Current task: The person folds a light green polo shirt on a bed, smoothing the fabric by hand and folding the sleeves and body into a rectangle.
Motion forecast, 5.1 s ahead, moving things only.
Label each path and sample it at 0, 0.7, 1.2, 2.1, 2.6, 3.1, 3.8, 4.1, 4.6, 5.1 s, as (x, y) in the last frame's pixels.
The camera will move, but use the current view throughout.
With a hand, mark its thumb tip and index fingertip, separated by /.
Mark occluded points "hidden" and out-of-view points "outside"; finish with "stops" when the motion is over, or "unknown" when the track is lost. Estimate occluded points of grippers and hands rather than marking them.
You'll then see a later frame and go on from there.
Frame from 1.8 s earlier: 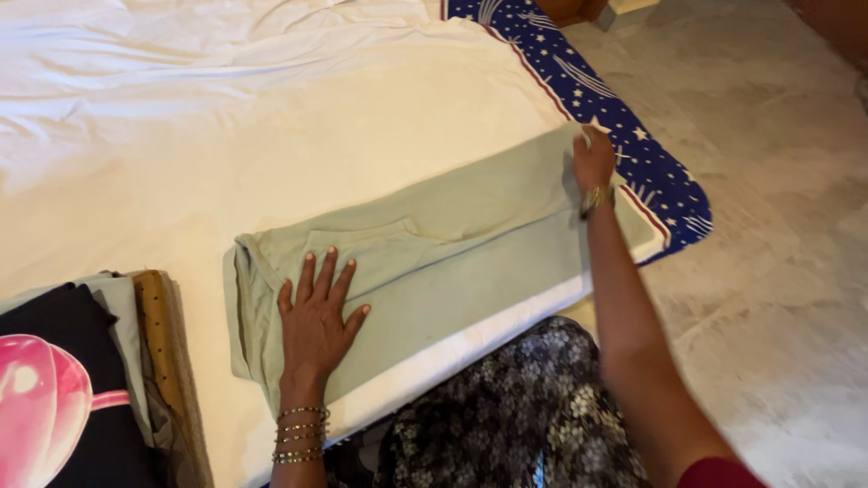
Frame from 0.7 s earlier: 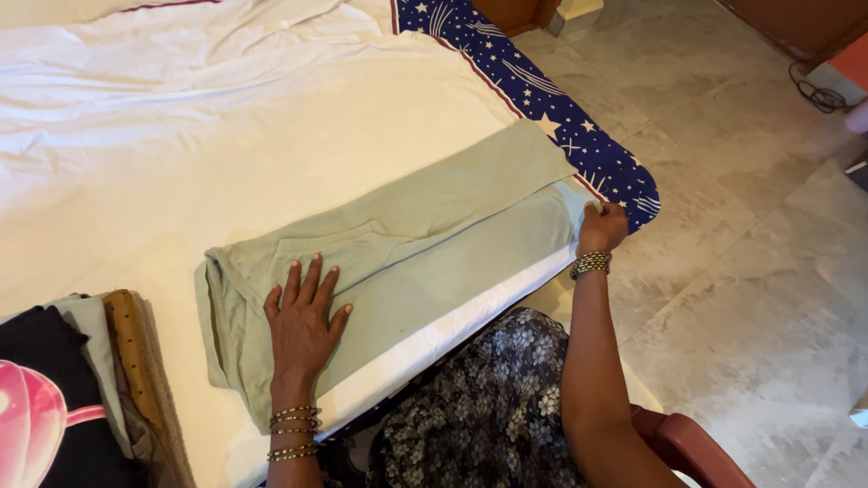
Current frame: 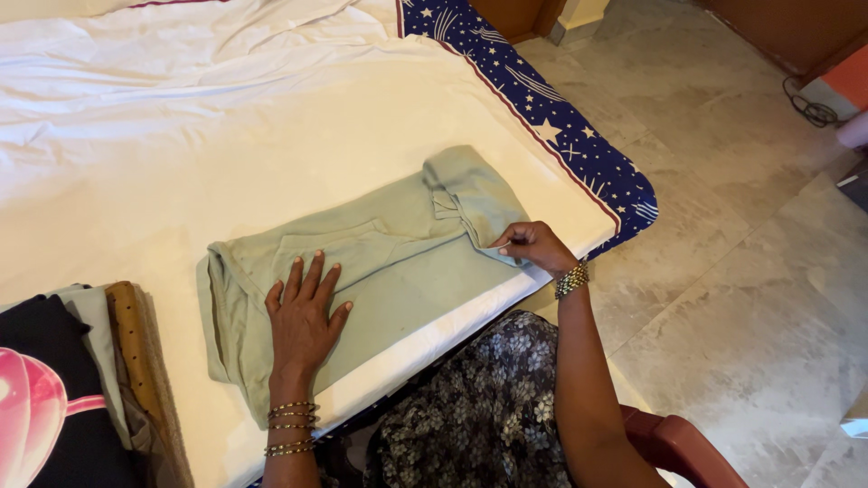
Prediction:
light green polo shirt: (377, 277) (377, 273) (371, 273) (371, 272) (359, 283) (365, 275) (372, 267) stops
left hand: (349, 303)/(336, 266) (349, 302)/(337, 265) (449, 223)/(439, 202) (450, 219)/(431, 210) (417, 164)/(407, 162) (509, 174)/(489, 136) (455, 237)/(441, 202) (271, 332)/(204, 337) (245, 370)/(166, 393) (414, 307)/(376, 263)
right hand: (501, 252)/(497, 248) (495, 220)/(491, 212) (495, 248)/(485, 230) (514, 219)/(505, 210) (476, 272)/(462, 237) (467, 285)/(466, 268) (498, 215)/(484, 201) (489, 205)/(490, 172) (287, 353)/(278, 286) (494, 213)/(517, 191)

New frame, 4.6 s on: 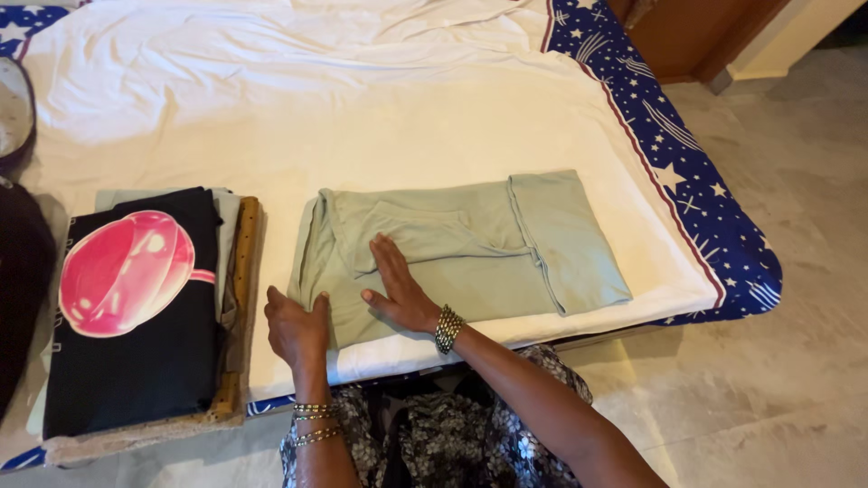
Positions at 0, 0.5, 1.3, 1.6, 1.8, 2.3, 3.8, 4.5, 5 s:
light green polo shirt: (454, 255) (454, 255) (411, 257) (394, 254) (395, 260) (389, 257) stops
left hand: (327, 295)/(270, 289) (474, 296)/(455, 247) (438, 264)/(448, 249) (420, 263)/(436, 262) (427, 282)/(428, 275) (439, 290)/(435, 251) (484, 350)/(475, 299) (485, 348)/(480, 292) (482, 346)/(474, 290)
right hand: (362, 292)/(374, 238) (577, 244)/(607, 230) (453, 266)/(452, 271) (456, 256)/(466, 232) (472, 244)/(491, 210) (454, 306)/(478, 267) (395, 164)/(411, 144) (409, 251)/(431, 202) (383, 190)/(414, 159)

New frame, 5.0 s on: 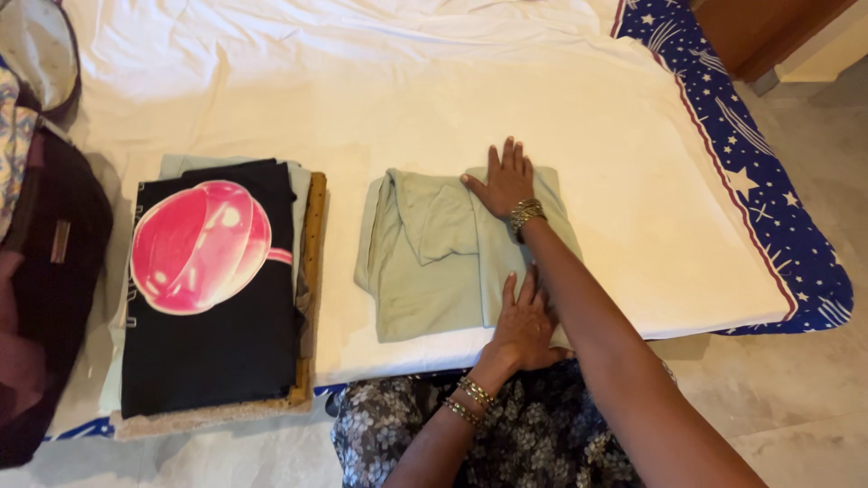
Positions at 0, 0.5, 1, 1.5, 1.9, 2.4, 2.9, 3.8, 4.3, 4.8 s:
light green polo shirt: (469, 249) (469, 249) (469, 249) (469, 249) (469, 249) (470, 253) (486, 256) stops
left hand: (569, 357)/(560, 296) (570, 356)/(561, 288) (567, 360)/(567, 294) (567, 319)/(575, 275) (537, 300)/(523, 247) (529, 307)/(518, 278) (565, 332)/(564, 316) (568, 331)/(567, 315) (566, 326)/(567, 310) (555, 325)/(558, 313)
right hand: (464, 179)/(495, 146) (504, 219)/(528, 190) (535, 192)/(569, 172) (550, 152)/(567, 137) (514, 277)/(540, 235) (572, 301)/(570, 292) (557, 336)/(576, 323) (576, 322)/(579, 314) (581, 321)/(584, 314) (549, 338)/(560, 314)

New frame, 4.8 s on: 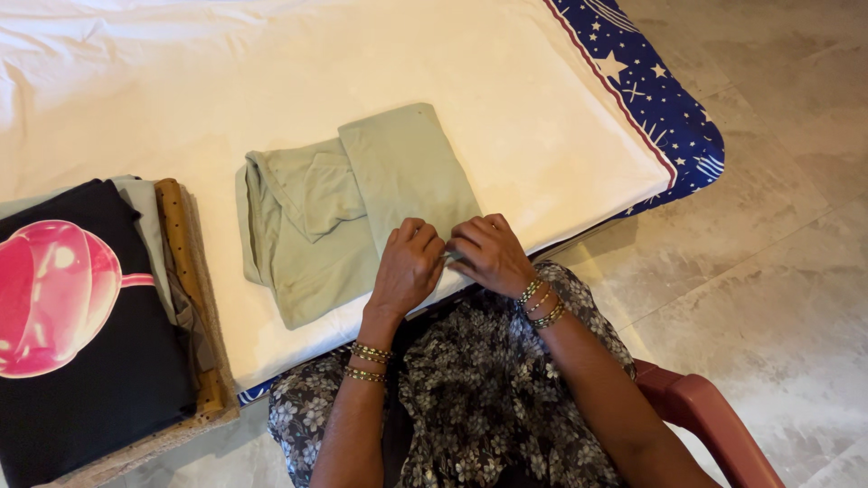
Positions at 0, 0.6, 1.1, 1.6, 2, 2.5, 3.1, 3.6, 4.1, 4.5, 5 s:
left hand: (443, 261)/(441, 248) (441, 261)/(436, 259) (425, 266)/(419, 254) (419, 277)/(409, 267) (435, 239)/(414, 194) (440, 276)/(407, 211) (445, 274)/(405, 216) (446, 275)/(408, 215) (444, 275)/(409, 213) (447, 274)/(412, 206) (411, 225)/(376, 181)
right hand: (447, 274)/(449, 249) (461, 251)/(461, 241) (459, 250)/(463, 245) (465, 250)/(463, 252) (459, 196)/(449, 182) (401, 237)/(406, 194) (370, 205)/(368, 167) (334, 173)/(340, 135) (320, 127)/(334, 97) (410, 190)/(415, 145) (431, 181)/(452, 141)

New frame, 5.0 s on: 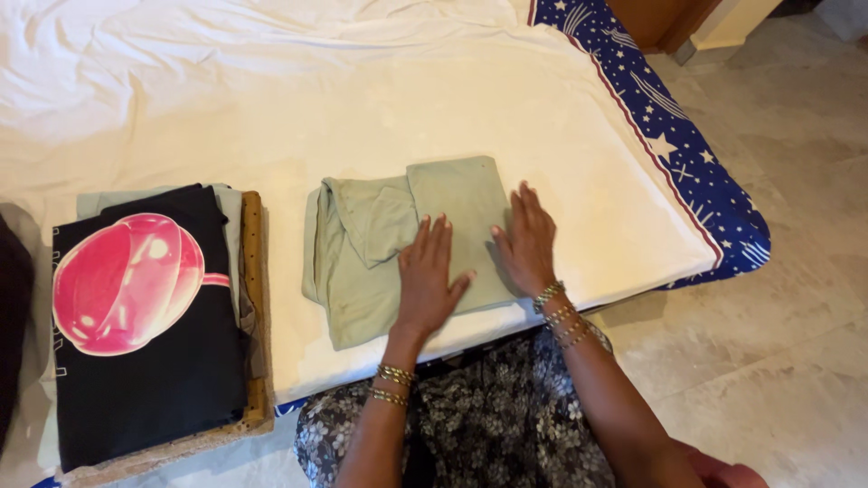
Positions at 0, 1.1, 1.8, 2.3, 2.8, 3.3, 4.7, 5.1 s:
left hand: (473, 265)/(444, 220) (482, 290)/(454, 236) (478, 291)/(455, 239) (478, 291)/(454, 238) (477, 292)/(453, 238) (477, 291)/(451, 237) (316, 275)/(267, 264) (386, 252)/(339, 226)
right hand: (493, 227)/(517, 193) (493, 248)/(517, 212) (486, 251)/(509, 223) (491, 249)/(510, 222) (489, 250)/(506, 223) (487, 248)/(502, 222) (482, 254)/(498, 227) (483, 255)/(499, 228)

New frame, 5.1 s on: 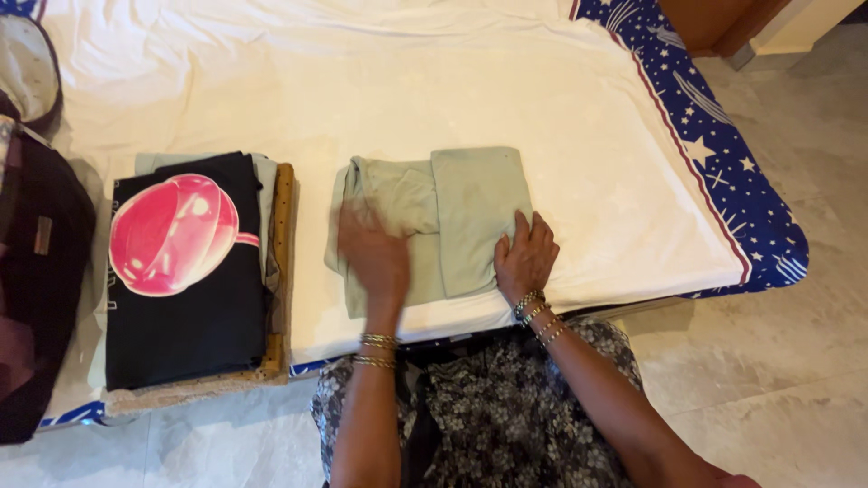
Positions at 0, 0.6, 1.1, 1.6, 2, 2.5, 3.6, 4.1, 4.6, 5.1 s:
light green polo shirt: (434, 228) (434, 228) (434, 228) (435, 223) (440, 225) (467, 209) (430, 225) (419, 215) stops
left hand: (409, 224)/(368, 195) (478, 262)/(468, 232) (340, 222)/(289, 209) (370, 227)/(320, 203) (367, 233)/(335, 232) (467, 212)/(443, 183) (336, 257)/(323, 241) (384, 229)/(373, 205) (380, 226)/(362, 206) (330, 215)/(309, 196)
right hand: (502, 237)/(521, 212) (423, 196)/(425, 170) (443, 174)/(450, 145) (501, 172)/(527, 165) (512, 236)/(534, 195) (511, 241)/(526, 197) (469, 205)/(483, 168) (402, 208)/(392, 184) (400, 197)/(390, 186) (348, 231)/(342, 209)

